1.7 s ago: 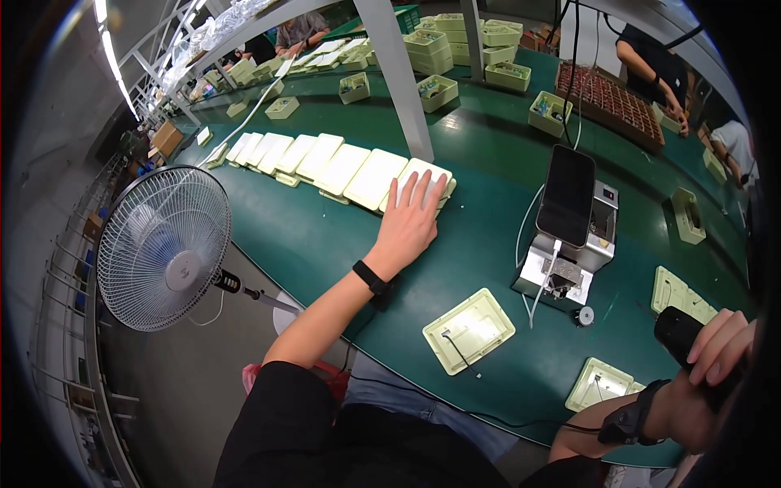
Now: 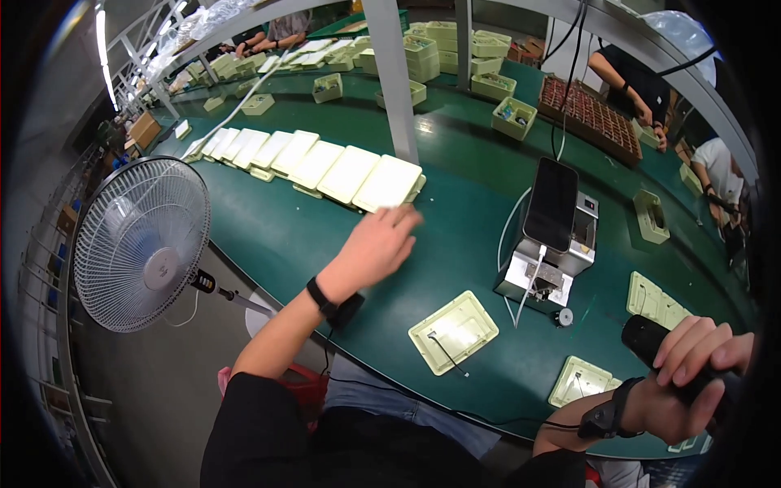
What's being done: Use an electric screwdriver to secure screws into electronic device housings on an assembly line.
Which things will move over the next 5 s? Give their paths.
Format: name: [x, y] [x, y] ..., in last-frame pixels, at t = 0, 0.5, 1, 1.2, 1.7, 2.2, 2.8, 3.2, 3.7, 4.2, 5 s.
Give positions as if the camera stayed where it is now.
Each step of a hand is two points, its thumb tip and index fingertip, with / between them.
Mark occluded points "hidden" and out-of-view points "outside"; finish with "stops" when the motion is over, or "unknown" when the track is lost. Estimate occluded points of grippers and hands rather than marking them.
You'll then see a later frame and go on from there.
black electric screwdriver: [671, 356] [661, 360] [650, 363] [661, 365] [680, 408] [659, 365] [606, 292] [565, 337] [563, 335] [606, 272] [607, 361]
pale green housing with wire: [453, 332] [453, 332] [453, 332] [446, 319] [438, 208] [433, 214] stops
pale green housing with wire: [577, 383] [577, 383] [577, 383] [577, 383] [577, 383] [557, 382] [509, 379] [509, 383] [509, 380] [510, 372] [514, 373]

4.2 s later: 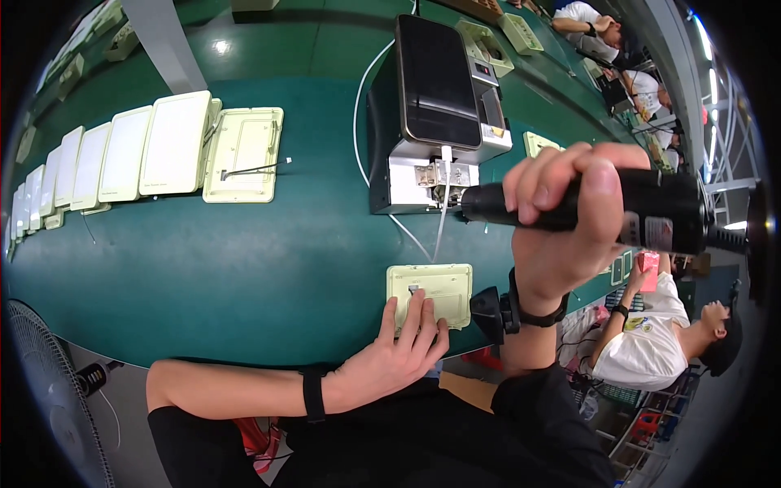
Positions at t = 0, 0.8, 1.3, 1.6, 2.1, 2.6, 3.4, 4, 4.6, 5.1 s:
black electric screwdriver: [586, 205] [562, 274] [594, 210] [602, 216] [589, 298] [573, 291] [557, 289] [520, 309] [516, 301] [596, 200]
pale green housing with wire: [428, 296] [434, 297] [433, 293] [424, 279] [427, 278] [424, 278] [438, 274] [438, 275] [436, 273] [441, 281]
left hand: [421, 350]/[434, 319] [428, 350]/[435, 323] [427, 345]/[438, 317] [415, 335]/[431, 308] [411, 334]/[428, 305] [409, 346]/[427, 313] [425, 356]/[438, 324] [424, 360]/[438, 328] [423, 358]/[435, 325] [407, 318]/[431, 286]
right hand: [610, 173]/[590, 153] [568, 254]/[564, 252] [587, 170]/[585, 167] [577, 175]/[580, 168] [581, 277]/[579, 265] [567, 266]/[563, 263] [581, 274]/[567, 249] [531, 303]/[525, 270] [508, 292]/[508, 268] [606, 166]/[601, 157]

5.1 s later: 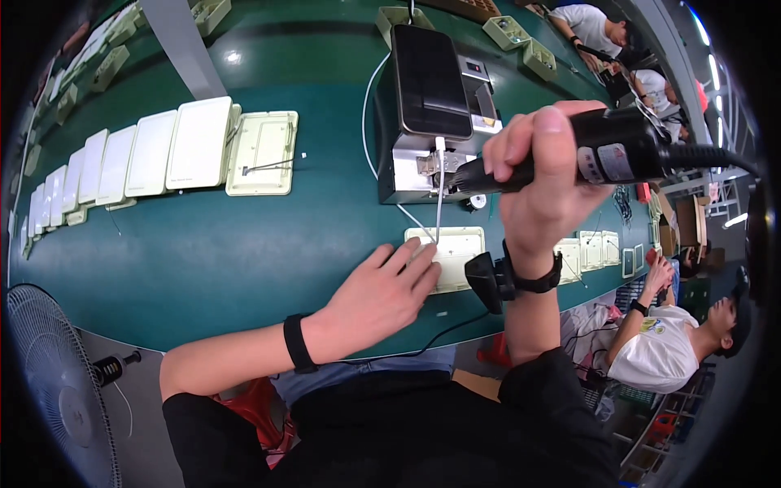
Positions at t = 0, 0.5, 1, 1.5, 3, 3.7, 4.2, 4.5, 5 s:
black electric screwdriver: [567, 156] [578, 314] [575, 303] [563, 304] [548, 316] [533, 315] [592, 324] [568, 312] [556, 301]
pale green housing with wire: [444, 259] [452, 255] [469, 251] [472, 262] [443, 254] [443, 253] [393, 309] [280, 163] [275, 154]
white charging cable: [370, 165] [370, 165] [370, 165] [334, 181] [363, 162] stops
left hand: [415, 301]/[437, 269] [403, 297]/[432, 266] [415, 284]/[433, 247] [359, 219]/[351, 215] [412, 293]/[428, 243] [418, 294]/[437, 236] [372, 335]/[354, 299] [232, 170]/[255, 192] [221, 147]/[173, 123]
right hand: [569, 122]/[567, 118] [589, 314]/[585, 289] [564, 294]/[562, 278] [543, 295]/[549, 282] [558, 319]/[557, 280] [513, 324]/[516, 290] [622, 325]/[609, 308] [591, 309]/[576, 292] [577, 295]/[561, 281]

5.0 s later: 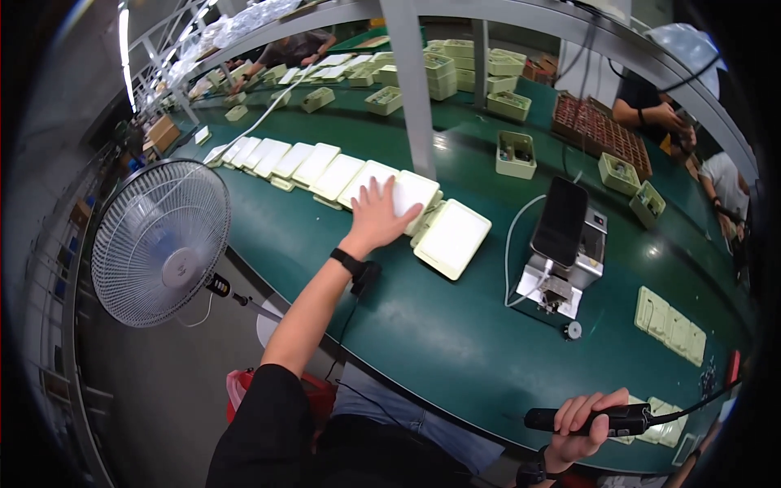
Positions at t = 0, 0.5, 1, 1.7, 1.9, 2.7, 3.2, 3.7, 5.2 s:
black electric screwdriver: [588, 420] [587, 415] [588, 413] outside hidden [603, 285] [560, 334] [561, 335] [604, 336]
pale green housing with wire: [453, 238] [453, 238] [458, 238] [451, 217] stops
pale green housing with wire: [635, 409] [635, 409] [635, 409] [635, 409] [626, 417] [514, 389] [512, 391] [513, 390] [509, 379]
right hand: [605, 417]/[601, 407] [593, 403]/[599, 392] [584, 396]/[593, 390] outside outside [609, 262]/[615, 254] [557, 328]/[572, 324] [556, 325]/[568, 323] [602, 320]/[610, 315]

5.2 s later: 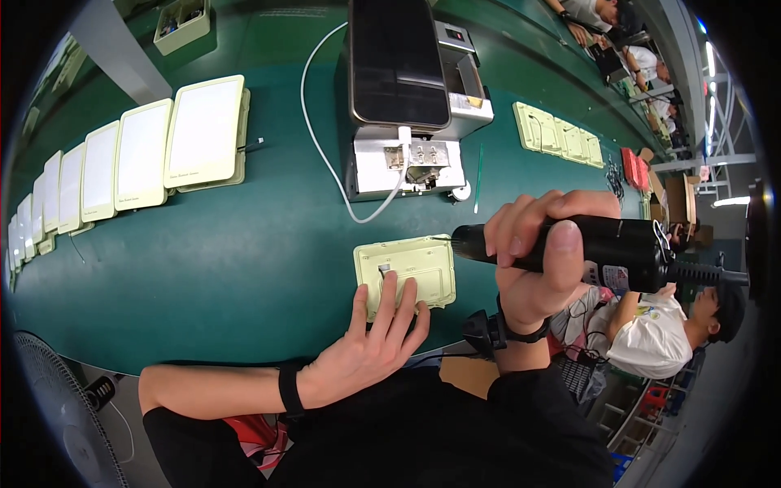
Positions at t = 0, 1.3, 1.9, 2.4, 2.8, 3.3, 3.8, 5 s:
black electric screwdriver: [567, 249] [574, 281] [638, 264] [598, 208] [586, 286] [578, 293] [581, 291] [599, 298]
black smartphone: [398, 61] [398, 61] [398, 61] [398, 61] [398, 61] [398, 61] [398, 61] [411, 24]
left hand: [400, 336]/[413, 302] [398, 333]/[411, 298] [396, 332]/[411, 298] [400, 335]/[416, 301] [398, 335]/[415, 304] [396, 336]/[411, 307] [396, 335]/[412, 306] [406, 99]/[405, 63]
right hand: [561, 228]/[557, 203] [588, 262]/[581, 242] [705, 308]/[702, 259] [637, 194]/[620, 149] [605, 282]/[603, 244] [581, 288]/[578, 261] [563, 281]/[562, 260] [583, 286]/[586, 274]

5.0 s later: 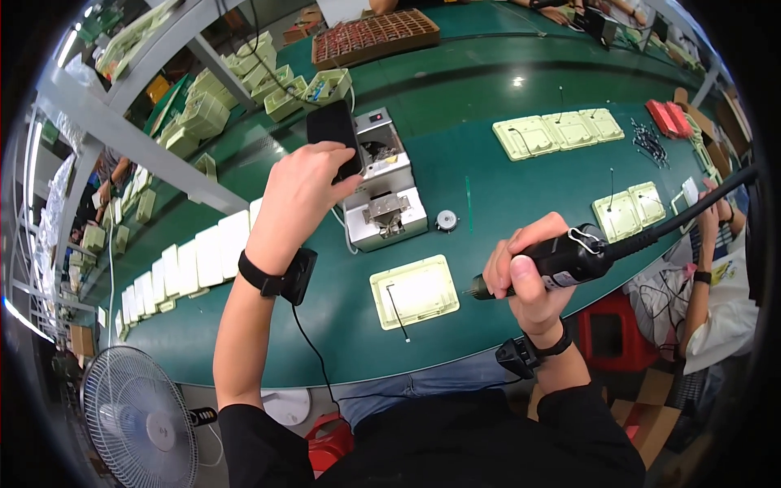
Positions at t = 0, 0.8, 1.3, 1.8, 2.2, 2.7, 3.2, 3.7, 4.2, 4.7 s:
black electric screwdriver: [545, 265] [456, 239] [475, 217] [570, 162] [572, 165] [533, 202] [366, 170] [332, 296] [332, 297] [368, 199]
white charging cable: [343, 227] [363, 247] [352, 238] [328, 225] stops
left hand: [354, 180]/[346, 158] [360, 174]/[351, 150] [351, 172]/[353, 145] [322, 171]/[334, 142] [319, 172]/[329, 143] [335, 279]/[338, 262] [399, 329]/[386, 268] [399, 331]/[385, 270] stops
right hand: [509, 258]/[518, 246] [454, 219]/[454, 193] [447, 192]/[446, 169] [569, 143]/[573, 134] [582, 150]/[580, 140] [495, 191]/[485, 179] [339, 169]/[347, 158] [321, 318]/[342, 277] [324, 321]/[339, 285] [345, 167]/[362, 153]

